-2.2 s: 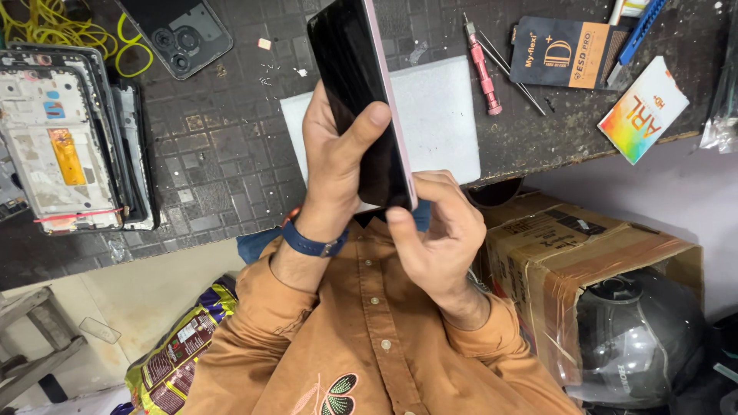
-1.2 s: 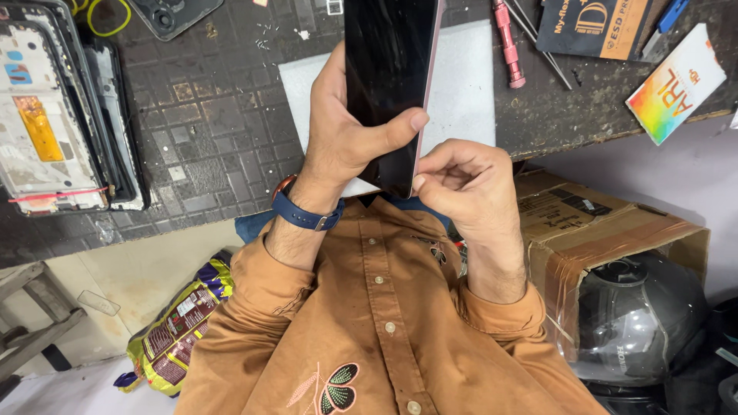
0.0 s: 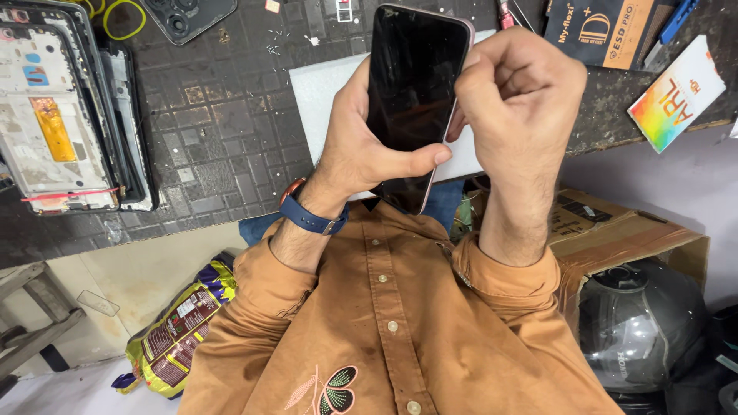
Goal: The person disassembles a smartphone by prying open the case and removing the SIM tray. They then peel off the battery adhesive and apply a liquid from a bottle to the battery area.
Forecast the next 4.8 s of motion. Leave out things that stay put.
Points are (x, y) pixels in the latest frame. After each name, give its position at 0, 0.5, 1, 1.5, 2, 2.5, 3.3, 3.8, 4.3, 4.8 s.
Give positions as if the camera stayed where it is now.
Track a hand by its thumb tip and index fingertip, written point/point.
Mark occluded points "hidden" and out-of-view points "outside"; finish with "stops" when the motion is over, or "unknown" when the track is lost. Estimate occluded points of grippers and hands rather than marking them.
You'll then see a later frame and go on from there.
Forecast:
smartphone body with black screen and battery: (415, 101) (418, 107) (423, 109) (420, 106) (423, 110) (511, 69) (384, 87) (381, 84) (378, 81) (380, 88)
pink phone housing frame: (431, 104) (434, 108) (437, 109) (436, 106) (437, 105) (530, 68) (394, 87) (393, 84) (390, 81) (394, 88)
left hand: (444, 155)/(421, 73) (444, 166)/(426, 72) (446, 174)/(431, 75) (442, 173)/(427, 75) (444, 174)/(428, 87) (403, 119)/(345, 74) (393, 121)/(386, 22) (403, 109)/(378, 18) (408, 103)/(368, 19) (413, 116)/(363, 21)
right hand: (470, 56)/(461, 70) (480, 47)/(484, 43) (500, 60)/(481, 32) (493, 58)/(468, 70) (443, 101)/(441, 71) (565, 91)/(618, 96) (389, 191)/(411, 174) (401, 176)/(427, 149) (409, 168)/(422, 149) (410, 181)/(419, 150)

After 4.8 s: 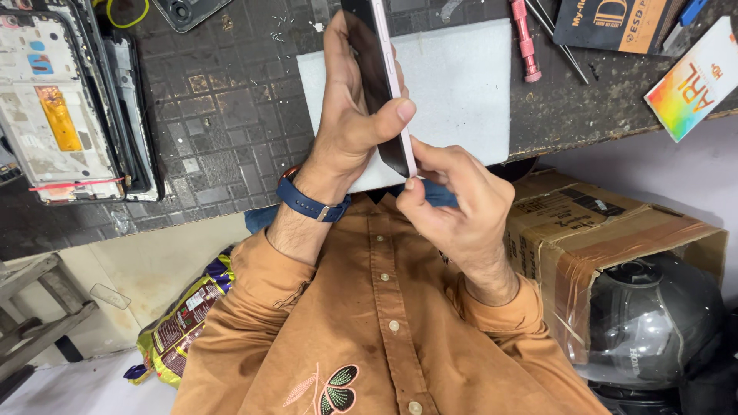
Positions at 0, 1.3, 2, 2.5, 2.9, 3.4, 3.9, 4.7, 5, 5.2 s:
smartphone body with black screen and battery: (379, 81) (380, 84) (377, 72) (384, 70) (381, 72) (389, 71) (389, 72) (399, 88) (384, 67) (383, 68)
pink phone housing frame: (393, 81) (397, 84) (395, 72) (411, 70) (407, 71) (414, 71) (414, 72) (416, 85) (401, 62) (402, 58)
left hand: (412, 109)/(362, 13) (412, 125)/(364, 11) (413, 121)/(354, 0) (421, 131)/(359, 12) (426, 132)/(363, 9) (429, 139)/(367, 11) (429, 139)/(368, 11) (435, 154)/(366, 23) (433, 144)/(355, 21) (436, 138)/(355, 14)
right hand: (410, 175)/(419, 143) (413, 175)/(422, 170) (415, 148)/(416, 129) (412, 84)/(422, 8) (412, 88)/(412, 23) (425, 48)/(426, 33) (428, 33)/outside (446, 28)/(441, 1) (384, 67)/(415, 13) (409, 69)/(430, 39)

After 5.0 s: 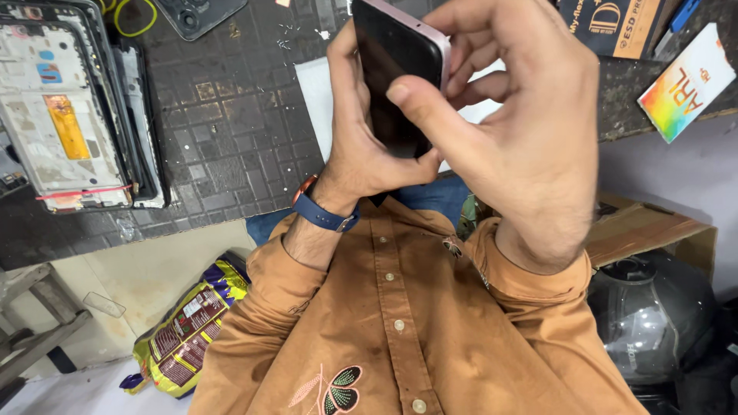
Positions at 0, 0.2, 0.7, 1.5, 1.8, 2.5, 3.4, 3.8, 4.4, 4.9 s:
smartphone body with black screen and battery: (398, 78) (397, 79) (425, 66) (367, 94) (363, 98) (376, 96) (378, 104) (343, 112) stops
pink phone housing frame: (415, 74) (416, 70) (437, 62) (371, 96) (367, 100) (389, 96) (387, 104) stops
left hand: (441, 152)/(368, 34) (445, 146)/(368, 27) (427, 99)/(384, 10) (351, 80)/(394, 27) (359, 75)/(347, 15) (400, 96)/(326, 8) (398, 103)/(330, 17) (327, 83)/(364, 34) (326, 85)/(372, 47) (324, 87)/(377, 48)
right hand: (403, 80)/(435, 30) (426, 82)/(448, 54) (452, 122)/(512, 124) (391, 180)/(417, 186) (402, 196)/(410, 181) (426, 185)/(440, 164) (425, 195)/(436, 178) (435, 189)/(441, 170) (419, 179)/(430, 145) (401, 158)/(417, 136)

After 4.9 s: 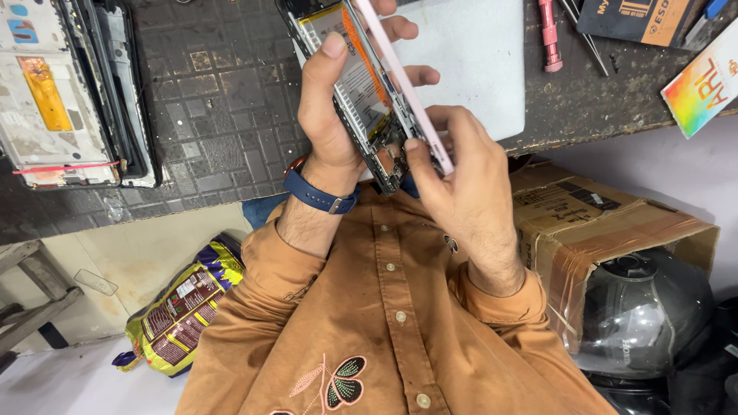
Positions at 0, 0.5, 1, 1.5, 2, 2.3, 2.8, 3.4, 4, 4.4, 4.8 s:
smartphone body with black screen and battery: (349, 83) (352, 85) (354, 87) (363, 92) (357, 94) (343, 90) (343, 94) (346, 95) (345, 95) (356, 84) (345, 87)
pink phone housing frame: (398, 76) (399, 78) (368, 89) (380, 94) (369, 113) (352, 121) (345, 126) (347, 125) (349, 122) (374, 116) (596, 52)
left hand: (330, 53)/(390, 12) (323, 43)/outside (337, 49)/(390, 16) (341, 59)/(404, 32) (345, 105)/outside (319, 121)/outside (308, 137)/(414, 28) (316, 138)/(412, 47) (319, 152)/(394, 30) (344, 121)/outside (318, 92)/outside
right hand: (410, 139)/(428, 114) (419, 138)/(421, 110) (414, 143)/(444, 97) (406, 154)/(441, 93) (395, 184)/(435, 106) (402, 213)/(446, 122) (407, 223)/(453, 135) (414, 210)/(450, 130) (407, 200)/(449, 114) (454, 147)/(443, 125) (610, 103)/(601, 92)

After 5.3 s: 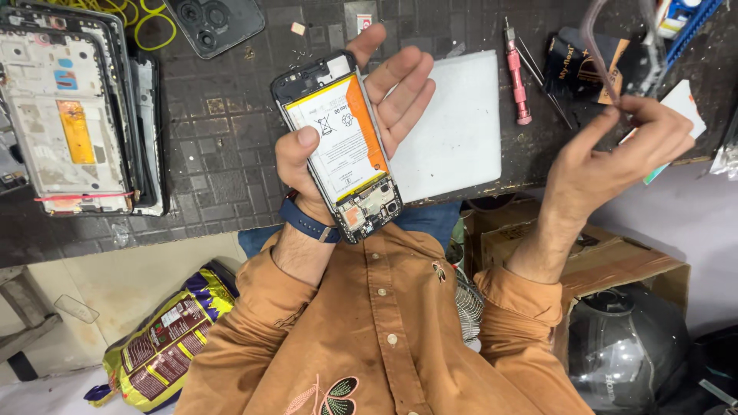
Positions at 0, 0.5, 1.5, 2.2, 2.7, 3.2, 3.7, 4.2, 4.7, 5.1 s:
smartphone body with black screen and battery: (337, 145) (346, 150) (468, 147) (408, 139) (410, 149) (400, 156) (397, 172) (393, 168) (394, 160) (394, 157)
pink phone housing frame: (625, 52) (590, 73) stops
left hand: (310, 136)/(376, 38) (316, 147)/(386, 41) (329, 153)/(395, 39) (401, 193)/(385, 132) (409, 205)/(381, 123) (387, 209)/(385, 140) (378, 217)/(378, 142) (378, 216)/(377, 139) (380, 204)/(376, 127) (381, 206)/(377, 127)
right hand: (613, 113)/(624, 106) (540, 153)/(559, 141) (554, 164)/(549, 131) (474, 95)/(468, 80) (470, 116)/(468, 88) (485, 129)/(469, 114) (438, 167)/(437, 160) (423, 158)/(435, 154) (426, 148)/(436, 152) (430, 140)/(439, 145)

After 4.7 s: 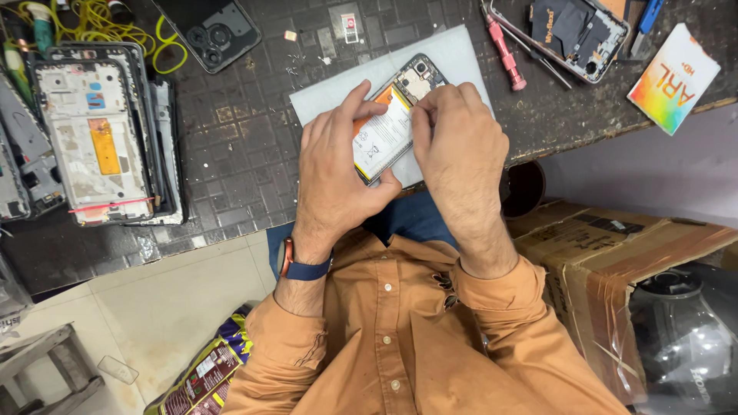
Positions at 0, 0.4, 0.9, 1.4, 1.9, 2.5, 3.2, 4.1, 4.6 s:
smartphone body with black screen and battery: (390, 123) (390, 121) (393, 119) (402, 113) (394, 87) (381, 104) (411, 108) (401, 116) (402, 116)
left hand: (383, 169)/(364, 82) (385, 171)/(366, 83) (386, 171)/(368, 83) (398, 167)/(375, 77) (425, 128)/(365, 77) (365, 122)/(367, 109) (338, 158)/(345, 139) (328, 163)/(319, 132) (327, 168)/(321, 136)
right hand: (418, 108)/(428, 111) (422, 101)/(431, 106) (450, 92)/(440, 100) (461, 105)/(461, 96) (494, 103)/(472, 100) (454, 126)/(438, 128) (494, 84)/(467, 94) (458, 99)/(459, 71) (425, 157)/(440, 84)

